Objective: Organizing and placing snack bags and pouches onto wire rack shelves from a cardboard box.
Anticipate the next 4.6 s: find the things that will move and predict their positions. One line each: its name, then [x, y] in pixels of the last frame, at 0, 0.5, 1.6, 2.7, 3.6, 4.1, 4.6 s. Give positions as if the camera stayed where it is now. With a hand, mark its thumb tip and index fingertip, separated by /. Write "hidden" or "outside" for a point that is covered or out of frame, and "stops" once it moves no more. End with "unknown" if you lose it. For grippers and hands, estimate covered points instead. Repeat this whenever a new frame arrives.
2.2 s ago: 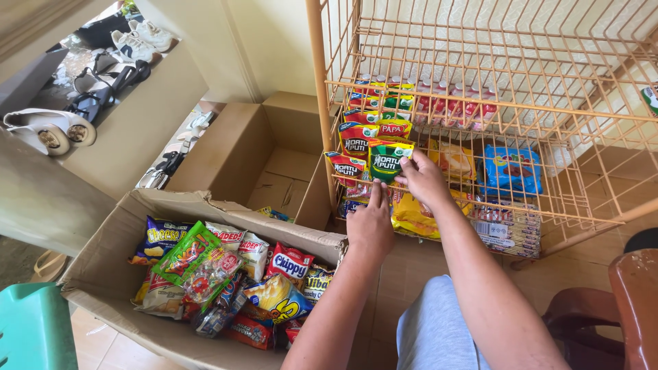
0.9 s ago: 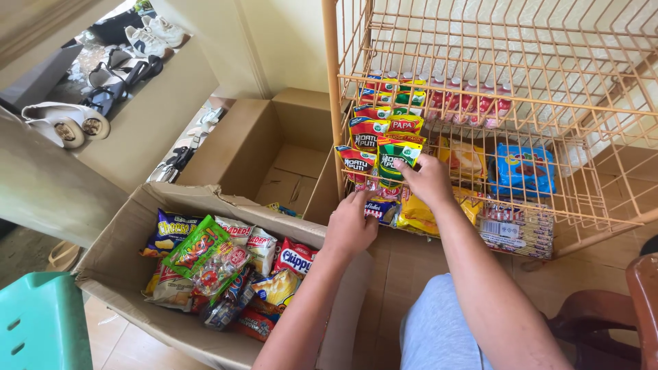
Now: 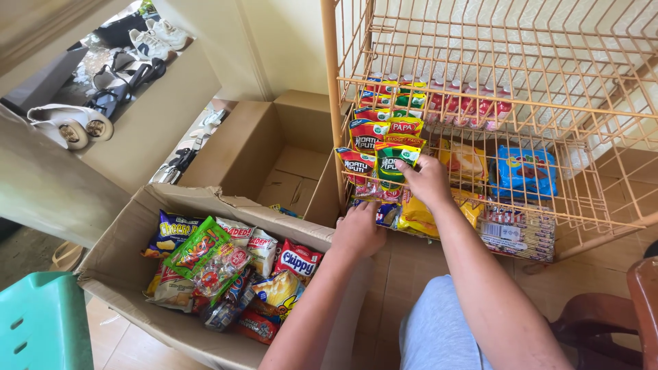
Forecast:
blue and yellow Sweet Corn bag: [278, 293] [278, 293] [278, 293] [271, 284] [278, 298] [271, 265] [266, 254]
left hand: [378, 229]/[376, 203] [365, 223]/[375, 200] [245, 291]/[252, 281] [246, 298]/[249, 290] [272, 289]/[274, 286] [248, 249]/[249, 249] [224, 246]/[225, 239]
right hand: [398, 163]/[400, 161] [393, 167]/[399, 161] [244, 283]/[247, 276] [294, 293]/[285, 287] [294, 295]/[299, 283] [286, 286]/[291, 256] [284, 265]/[285, 245]

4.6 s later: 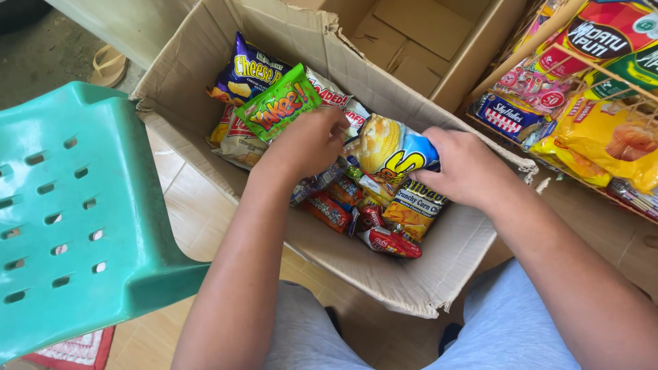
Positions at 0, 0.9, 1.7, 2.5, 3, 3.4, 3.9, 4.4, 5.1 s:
blue and yellow Sweet Corn bag: [393, 154] [411, 134] [458, 104] [515, 120] [528, 104] [539, 81] outside outside outside
left hand: [342, 130]/[342, 119] [382, 155]/[354, 88] [401, 141]/[388, 108] [462, 158]/[466, 92] [459, 111]/[465, 102] [459, 88]/[473, 76] [561, 117]/[547, 77] outside outside
right hand: [417, 178]/[424, 150] [438, 167]/[444, 125] [474, 146]/[509, 99] [536, 125]/[514, 103] [586, 103]/[562, 74] [545, 129]/[580, 70] [640, 143]/outside outside outside

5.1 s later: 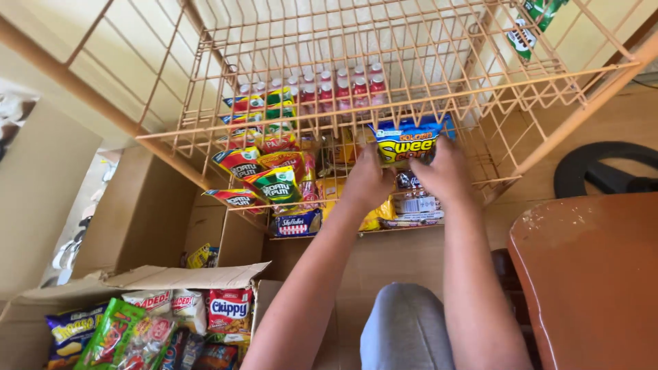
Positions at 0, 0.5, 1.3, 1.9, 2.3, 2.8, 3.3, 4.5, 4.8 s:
blue and yellow Sweet Corn bag: [409, 141] [420, 128] [436, 61] [430, 54] [427, 51] [433, 47] [434, 44] [436, 56] [433, 65]
left hand: [392, 168]/[375, 142] [399, 177]/[380, 126] [429, 102]/[411, 71] [436, 104]/[432, 66] [421, 103]/[424, 75] [429, 100]/[416, 68] [425, 101]/[418, 64] [411, 106]/[401, 84] [402, 152]/[407, 127]
right hand: [411, 160]/[428, 140] [420, 143]/[447, 130] [436, 78]/[450, 74] [429, 77]/[451, 73] [427, 74]/[432, 76] [430, 68]/[424, 63] [438, 77]/[446, 70] [429, 82]/[451, 60] [423, 82]/[445, 68]

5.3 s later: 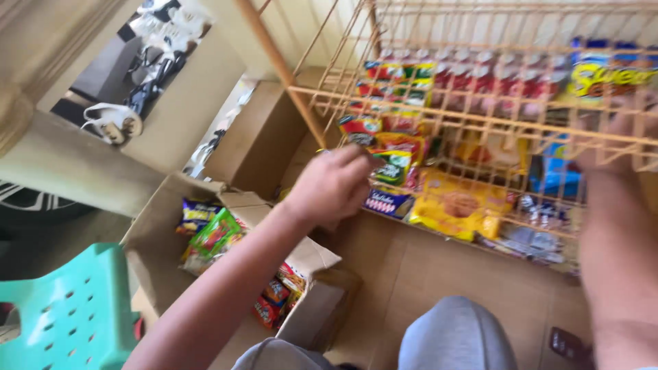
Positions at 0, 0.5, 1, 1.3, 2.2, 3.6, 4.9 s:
worn cardboard box of snacks: [231, 262] [231, 262] [137, 312] [153, 304] [175, 283] [243, 260] [243, 260]
green Yakee candy bag: [213, 238] [213, 238] [213, 238] [213, 238] [207, 239] [224, 247] [416, 277]
left hand: [363, 190]/[377, 175] [155, 312]/[149, 302] [155, 359]/[118, 354] [175, 337]/[144, 325] [217, 255]/[216, 249] [194, 246]/[185, 236] [395, 283]/[359, 241]

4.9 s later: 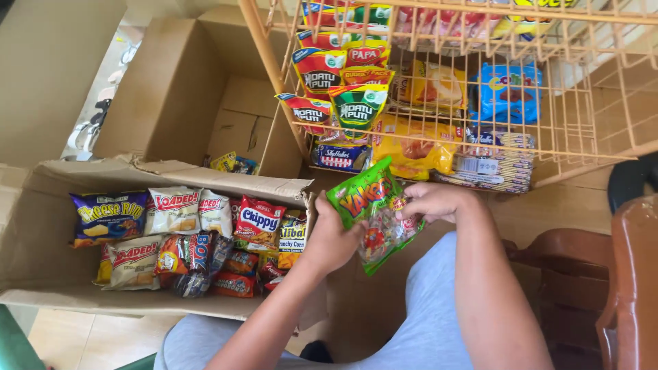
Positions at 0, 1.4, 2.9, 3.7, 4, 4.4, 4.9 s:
green Yakee candy bag: [377, 214] [496, 133] [498, 137] [482, 159] stops
left hand: [366, 221]/[324, 188] [461, 175]/[460, 150] [471, 193]/[468, 166] [435, 235]/[432, 202] [269, 212]/[276, 197] [196, 242]/[196, 228] [200, 250]/[189, 234]
right hand: [398, 216]/[396, 213] [501, 156]/[517, 146] [481, 159]/[509, 150] [432, 168]/[431, 177] [299, 184]/[295, 185] [246, 233]/[247, 227] [265, 235]/[258, 233]

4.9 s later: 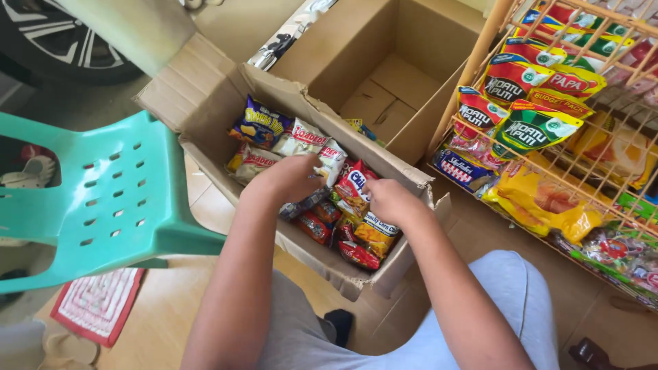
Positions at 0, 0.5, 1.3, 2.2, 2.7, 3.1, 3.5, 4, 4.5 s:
clear pack of blue-wrapped snacks: [306, 201] [306, 199] [306, 195] [299, 196] [317, 185] [368, 158] [393, 148] [444, 168] [470, 201]
left hand: [323, 182]/[318, 164] [320, 200]/[316, 193] [302, 183]/[302, 173] [313, 187]/[305, 180] [319, 145]/[314, 144] [357, 140]/[366, 114] [377, 137]/[368, 114] [419, 146]/[404, 132] [466, 195]/[439, 168]
right hand: [373, 198]/[366, 194] [374, 195]/[369, 191] [324, 198]/[313, 183] [299, 194]/[299, 188] [322, 200]/[328, 167] [369, 154]/[371, 148] [458, 163]/[416, 139] [483, 193]/[471, 162] [488, 227]/[481, 218]

